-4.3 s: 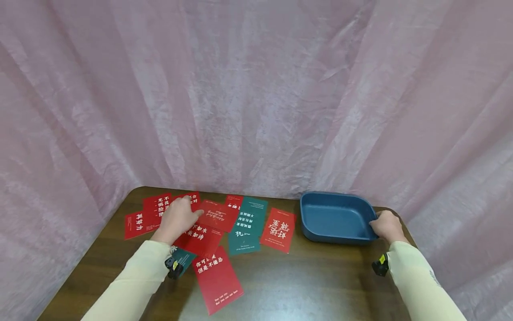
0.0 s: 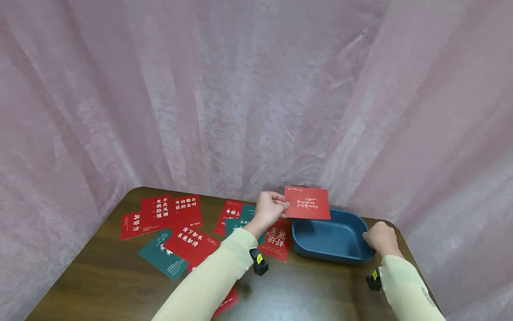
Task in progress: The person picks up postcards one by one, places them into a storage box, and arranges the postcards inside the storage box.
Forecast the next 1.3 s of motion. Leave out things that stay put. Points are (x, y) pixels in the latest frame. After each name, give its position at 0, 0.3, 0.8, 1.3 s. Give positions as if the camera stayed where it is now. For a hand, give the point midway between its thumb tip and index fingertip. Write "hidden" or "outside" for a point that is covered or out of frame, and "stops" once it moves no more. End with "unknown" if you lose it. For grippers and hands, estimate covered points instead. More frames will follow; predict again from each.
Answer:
red postcard with cursive script: hidden (319, 217) (322, 232) hidden

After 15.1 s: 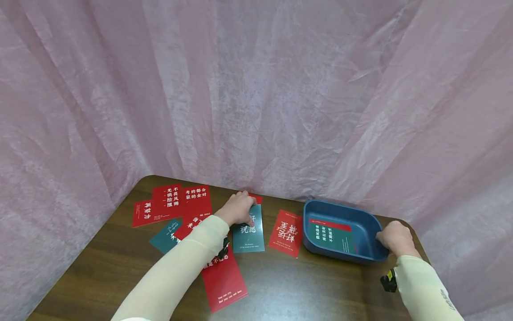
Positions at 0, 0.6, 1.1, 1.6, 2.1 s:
green postcard reading 美好祝愿: (249, 229) (251, 226) (254, 218) (267, 198) (271, 185)
left hand: (253, 215) (252, 207) (253, 201) (256, 185) (255, 174)

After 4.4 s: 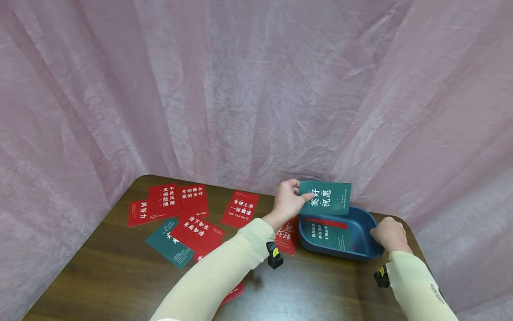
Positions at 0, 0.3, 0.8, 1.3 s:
green postcard reading 美好祝愿: (325, 197) (329, 205) (333, 221) (331, 232)
left hand: (304, 193) (308, 200) (317, 215) (318, 225)

